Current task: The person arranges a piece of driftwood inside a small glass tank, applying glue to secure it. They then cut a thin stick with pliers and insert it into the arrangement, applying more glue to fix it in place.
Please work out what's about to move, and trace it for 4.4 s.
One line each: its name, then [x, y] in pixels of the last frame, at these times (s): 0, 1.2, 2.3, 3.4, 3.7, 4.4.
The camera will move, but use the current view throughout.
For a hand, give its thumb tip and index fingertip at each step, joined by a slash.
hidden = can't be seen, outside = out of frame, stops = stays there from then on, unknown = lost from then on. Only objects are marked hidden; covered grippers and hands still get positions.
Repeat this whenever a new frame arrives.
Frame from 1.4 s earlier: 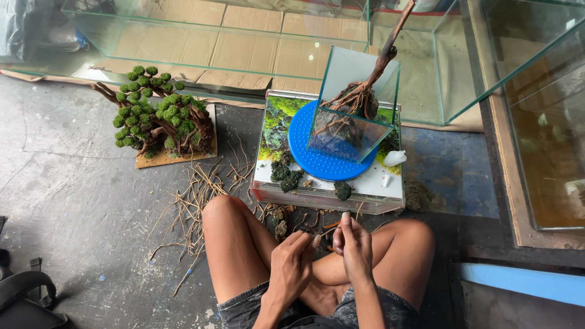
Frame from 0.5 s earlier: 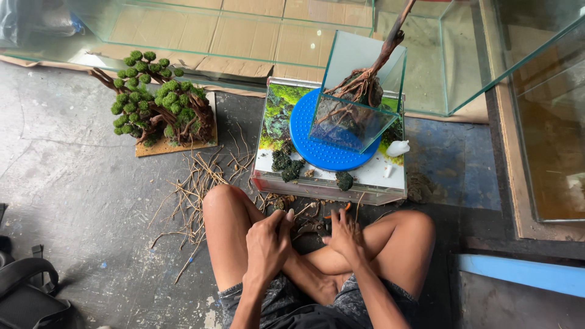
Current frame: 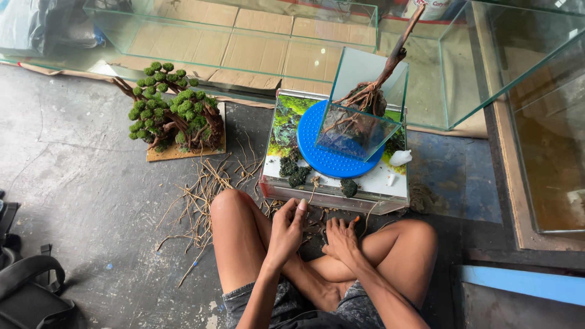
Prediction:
thin root-like stick: [309, 201] [296, 201] [319, 213] stops
orange-handled pliers: [342, 226] [330, 229] [341, 217] [345, 234] [343, 234] [345, 230]
left hand: [302, 201]/[311, 213] [289, 206]/[292, 221] [316, 213]/[316, 230] [321, 221]/[318, 238] [326, 224]/[316, 241] [316, 219]/[309, 235]
right hand: [326, 247]/[330, 225] [322, 232]/[320, 225] [327, 225]/[332, 225] [336, 250]/[332, 237] [331, 249]/[334, 236] [329, 246]/[343, 252]

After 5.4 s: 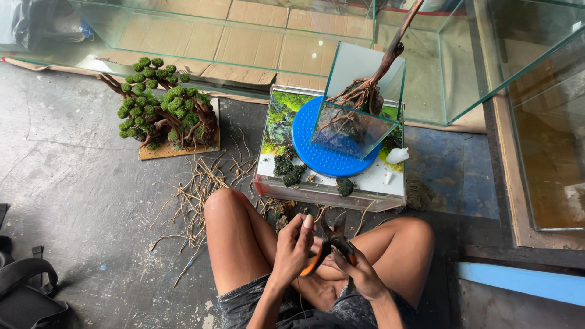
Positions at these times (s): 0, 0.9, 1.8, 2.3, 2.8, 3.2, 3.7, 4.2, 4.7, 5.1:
thin root-like stick: [299, 288] [318, 227] [319, 226] [319, 229] [304, 214] [293, 210] [291, 226] [320, 231] [313, 213] [354, 130]
orange-handled pliers: [332, 244] [345, 241] [347, 241] [348, 247] [327, 240] [311, 237] [316, 226] stops
left hand: [310, 219]/[313, 236] [315, 224]/[315, 245] [314, 223]/[314, 245] [311, 225]/[309, 247] [299, 218]/[304, 232] [298, 217]/[299, 223] [274, 209]/[278, 212] [294, 214]/[295, 219] [277, 200]/[278, 203] [350, 124]/[343, 127]
right hand: [333, 257]/[326, 237] [336, 249]/[329, 229] [340, 247]/[330, 230] [340, 254]/[332, 235] [326, 250]/[322, 231] [304, 239]/[307, 226] [305, 243]/[305, 222] [353, 225]/[347, 228] [360, 215]/[360, 217] [351, 224]/[352, 227]

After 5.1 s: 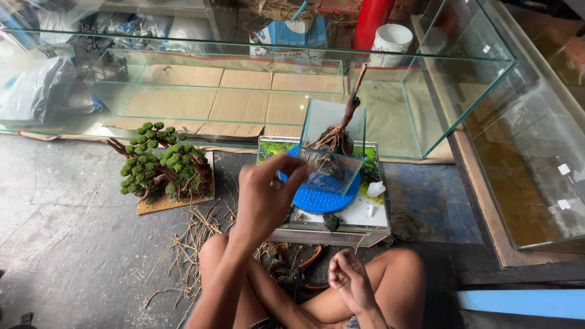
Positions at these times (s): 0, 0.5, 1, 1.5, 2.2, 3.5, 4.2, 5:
thin root-like stick: [315, 169] [348, 80] [331, 85] [331, 101] [334, 104] [335, 84] [256, 238] [391, 112]
left hand: [311, 165]/[307, 168] [341, 44]/[340, 46] [329, 28]/[324, 34] [322, 82]/[325, 92] [339, 85]/[330, 96] [341, 50]/[331, 63] [255, 231]/[257, 234] [300, 114]/[297, 111]
right hand: [339, 258]/[340, 261] [329, 272]/[327, 276] [323, 273]/[322, 277] [322, 273]/[321, 278] [320, 274]/[319, 279] [326, 216]/[323, 209] [312, 168]/[323, 151] [378, 125]/[379, 135]

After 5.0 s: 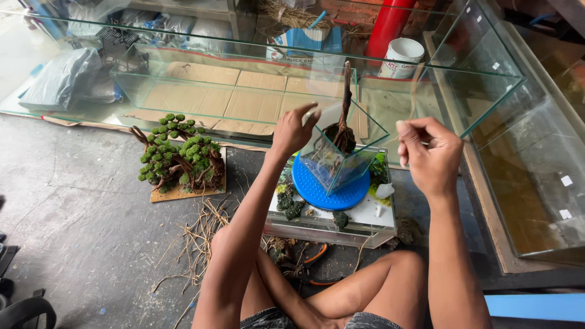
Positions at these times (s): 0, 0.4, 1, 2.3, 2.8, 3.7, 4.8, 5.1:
thin root-like stick: [411, 111] [391, 103] [323, 130] [324, 112] [328, 115] [331, 104] [310, 105] [318, 113]
left hand: [322, 112]/[319, 110] [311, 135]/[312, 131] [320, 128]/[314, 133] [317, 107]/[317, 107] [323, 106]/[322, 106] [322, 107]/[322, 104] [297, 85]/[296, 86] [311, 94]/[309, 95]
right hand: [399, 123]/[398, 132] [417, 97]/[416, 95] [329, 132]/[330, 137] [341, 112]/[338, 113] [338, 119]/[334, 118] [342, 114]/[338, 110] [332, 122]/[325, 123] [330, 127]/[326, 134]

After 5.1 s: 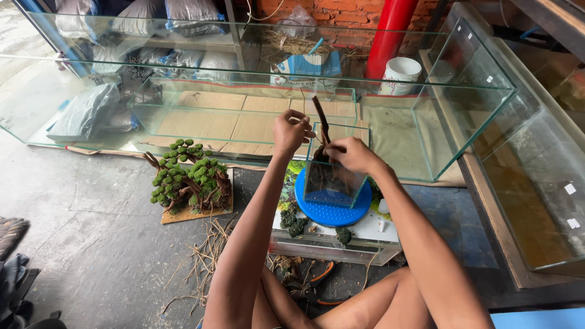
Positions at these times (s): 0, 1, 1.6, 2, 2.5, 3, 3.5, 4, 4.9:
thin root-like stick: [315, 134] [319, 131] [327, 139] [324, 140] [320, 147] [323, 145] [327, 143] [330, 131] [334, 119]
left hand: [307, 118]/[306, 118] [315, 116]/[312, 111] [318, 133]/[318, 129] [317, 131]/[318, 123] [309, 137]/[311, 128] [320, 151]/[325, 151] [323, 142]/[317, 146] [325, 137]/[317, 144] [323, 153]/[325, 148]
right hand: [327, 147]/[324, 153] [327, 152]/[325, 151] [339, 143]/[334, 139] [332, 148]/[329, 149] [326, 148]/[325, 157] [329, 150]/[325, 154] [334, 144]/[331, 149] [326, 115]/[322, 116] [343, 99]/[338, 110]

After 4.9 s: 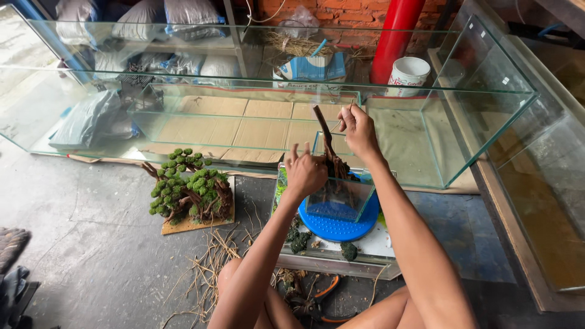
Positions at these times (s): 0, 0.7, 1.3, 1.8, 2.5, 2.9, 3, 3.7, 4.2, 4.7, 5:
thin root-like stick: [335, 129] [333, 131] [332, 134] [321, 141] [323, 129] [324, 130] [324, 130] [324, 135] stops
left hand: [324, 166]/[327, 159] [321, 171]/[326, 161] [321, 165]/[317, 161] [319, 166]/[326, 163] [324, 167]/[327, 165] [326, 168]/[328, 166] [325, 168]/[327, 166] [319, 164]/[326, 160] [324, 107]/[318, 97] [321, 106]/[319, 103] [321, 105]/[321, 105]
right hand: [346, 108]/[340, 119] [342, 130]/[341, 134] [340, 127]/[339, 131] [305, 130]/[306, 130] [304, 106]/[304, 107] [300, 101]/[303, 101] [304, 98]/[306, 98] [312, 116]/[310, 93] [315, 116]/[315, 101] [332, 121]/[332, 107] [326, 165]/[318, 164]

